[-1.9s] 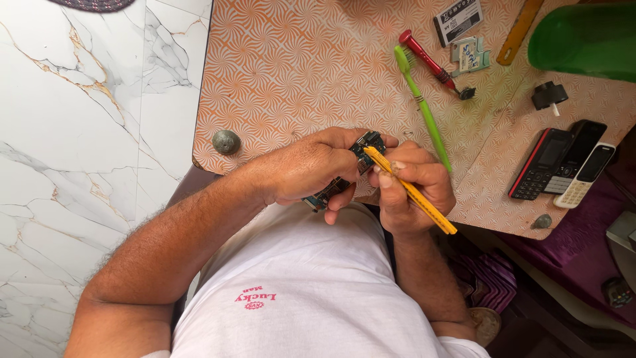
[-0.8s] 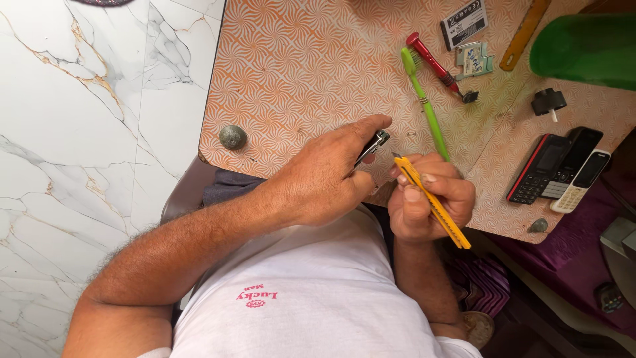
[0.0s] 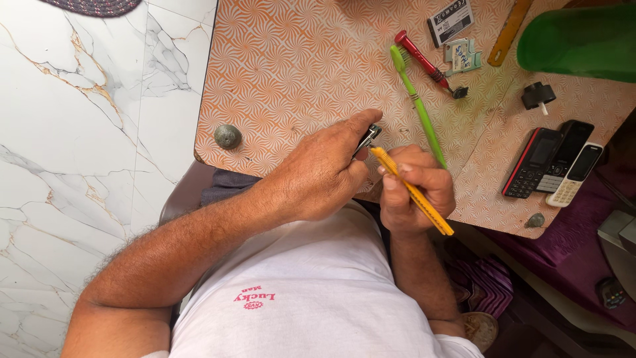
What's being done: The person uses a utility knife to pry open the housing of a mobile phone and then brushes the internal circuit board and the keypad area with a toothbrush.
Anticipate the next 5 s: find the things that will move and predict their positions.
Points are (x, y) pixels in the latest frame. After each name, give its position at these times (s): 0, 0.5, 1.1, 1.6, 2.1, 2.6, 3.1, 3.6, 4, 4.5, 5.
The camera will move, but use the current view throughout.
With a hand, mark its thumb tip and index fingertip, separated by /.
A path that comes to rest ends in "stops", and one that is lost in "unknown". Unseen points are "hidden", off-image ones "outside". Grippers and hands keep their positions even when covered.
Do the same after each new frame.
green phone circuit board: (363, 142) (363, 142) (364, 141) (365, 141) (366, 141) (368, 142) (353, 155) (352, 161) (349, 164) (348, 161) (349, 157)
left hand: (363, 166)/(371, 110) (356, 163)/(377, 107) (360, 158)/(379, 105) (361, 162)/(377, 105) (360, 164)/(375, 106) (370, 162)/(384, 107) (370, 173)/(377, 108) (372, 191)/(366, 123) (369, 182)/(373, 123) (341, 181)/(372, 132) (346, 178)/(370, 132)

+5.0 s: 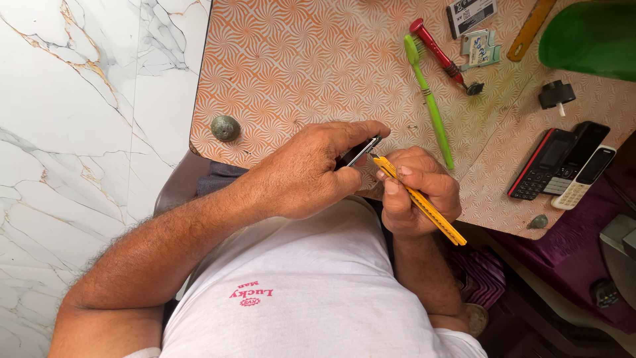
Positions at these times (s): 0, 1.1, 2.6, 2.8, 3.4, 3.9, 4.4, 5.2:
green phone circuit board: (356, 154) (356, 152) (359, 146) (359, 147) (359, 147) (359, 146) (359, 145) (373, 117)
yellow utility knife: (419, 200) (419, 198) (424, 195) (426, 194) (425, 194) (429, 192) (430, 193) (496, 179)
left hand: (352, 177)/(380, 127) (355, 173)/(380, 121) (356, 169)/(377, 120) (354, 169)/(380, 118) (354, 169)/(381, 119) (350, 170)/(378, 120) (354, 168)/(381, 116) (353, 145)/(410, 85)
right hand: (394, 177)/(407, 173) (390, 174)/(403, 170) (393, 170)/(406, 165) (395, 170)/(409, 167) (394, 168)/(408, 165) (398, 165)/(414, 163) (400, 167)/(415, 164) (467, 140)/(484, 145)

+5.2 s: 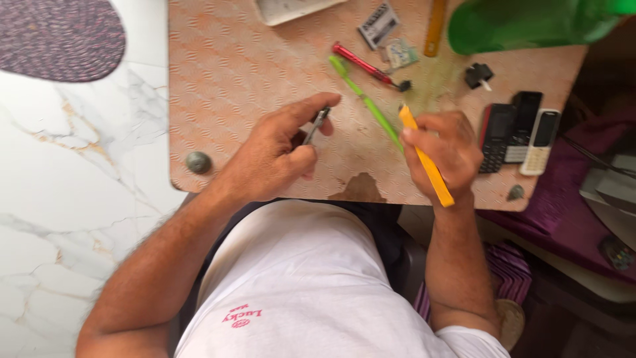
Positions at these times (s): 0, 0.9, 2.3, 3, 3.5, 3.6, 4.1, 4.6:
green phone circuit board: (313, 129) (312, 138) (289, 139) (297, 135) (301, 132) (303, 132) (293, 126) (295, 129)
yellow utility knife: (425, 155) (388, 164) (413, 118) stops
green toothbrush: (368, 101) (368, 101) (368, 101) (368, 101) (368, 101) (368, 101) (368, 101) (383, 101)
left hand: (303, 155)/(336, 99) (309, 160)/(336, 101) (271, 105)/(330, 92) (261, 78)/(337, 92) (271, 79)/(341, 91) (270, 79)/(342, 91) (262, 76)/(333, 81) (271, 79)/(335, 86)
right hand: (401, 132)/(410, 131) (357, 156)/(361, 145) (375, 152)/(384, 143) (303, 199)/(317, 180) (307, 191)/(320, 175) (308, 189)/(320, 173) (347, 173)/(361, 163) (389, 127)/(403, 117)

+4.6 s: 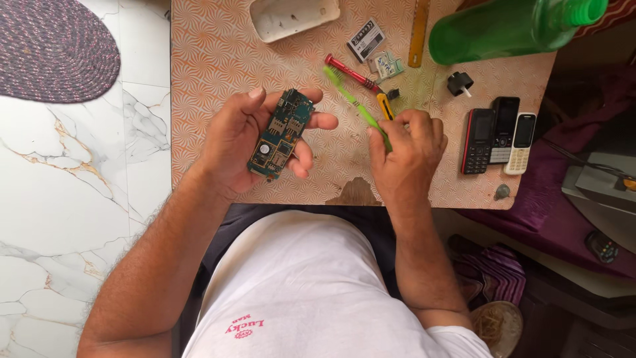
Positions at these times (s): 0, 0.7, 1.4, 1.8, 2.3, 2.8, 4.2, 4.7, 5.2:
green phone circuit board: (281, 134) (282, 140) (286, 142) (287, 133) (286, 133) (287, 135) (307, 125) stops
green toothbrush: (361, 109) (327, 158) (340, 142) (350, 139) (356, 134) (365, 133) (368, 143) (372, 144) (373, 144)
left hand: (258, 88)/(316, 95) (230, 81)/(326, 96) (287, 121)/(326, 99) (295, 156)/(326, 98) (294, 158)/(328, 100) (291, 157)/(328, 99) (300, 148)/(324, 91) (307, 147)/(330, 100) (308, 149)/(330, 102)
right hand: (369, 132)/(380, 123) (342, 167)/(331, 150) (350, 152)/(344, 137) (354, 150)/(354, 132) (362, 144)/(360, 127) (373, 140)/(374, 134) (381, 157)/(384, 146) stops

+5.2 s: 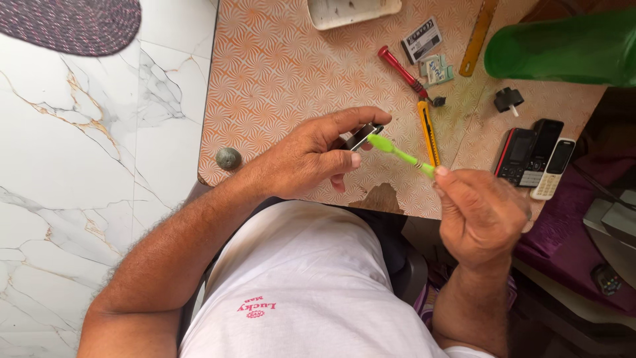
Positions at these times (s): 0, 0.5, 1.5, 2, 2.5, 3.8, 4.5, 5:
green toothbrush: (425, 168) (427, 166) (426, 167) (428, 158) (428, 153) (428, 152) (438, 147) (442, 147)
right hand: (429, 178)/(439, 174) (433, 174)/(442, 171) (436, 178)/(442, 172) (437, 165)/(444, 161) (434, 158)/(443, 153) (439, 158)/(444, 157) (444, 154)/(451, 150) (450, 152)/(457, 150)

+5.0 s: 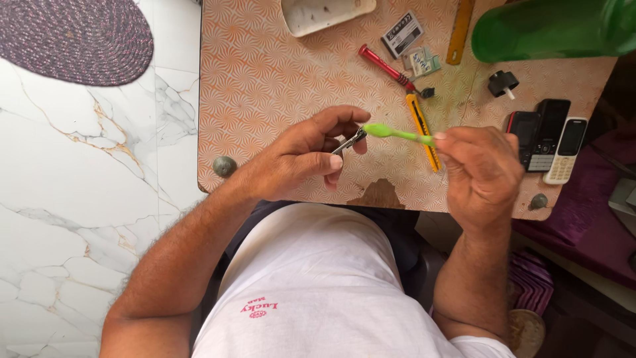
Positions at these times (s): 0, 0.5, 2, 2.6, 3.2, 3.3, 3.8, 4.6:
green phone circuit board: (345, 143) (331, 155) (315, 157) stops
green toothbrush: (424, 139) (424, 139) (396, 141) (381, 149) (404, 141) (381, 158) (370, 158) (409, 146)
left hand: (340, 164)/(364, 114) (325, 150)/(368, 109) (268, 87)/(368, 111) (261, 86)/(364, 111) (256, 83)/(358, 103) (258, 80)/(359, 101) (253, 78)/(356, 100) (262, 83)/(360, 106)
right hand: (433, 143)/(439, 141) (428, 147)/(437, 139) (406, 147)/(409, 143) (392, 157)/(394, 153) (414, 144)/(417, 142) (403, 162)/(395, 161) (384, 164)/(381, 159) (411, 157)/(416, 152)

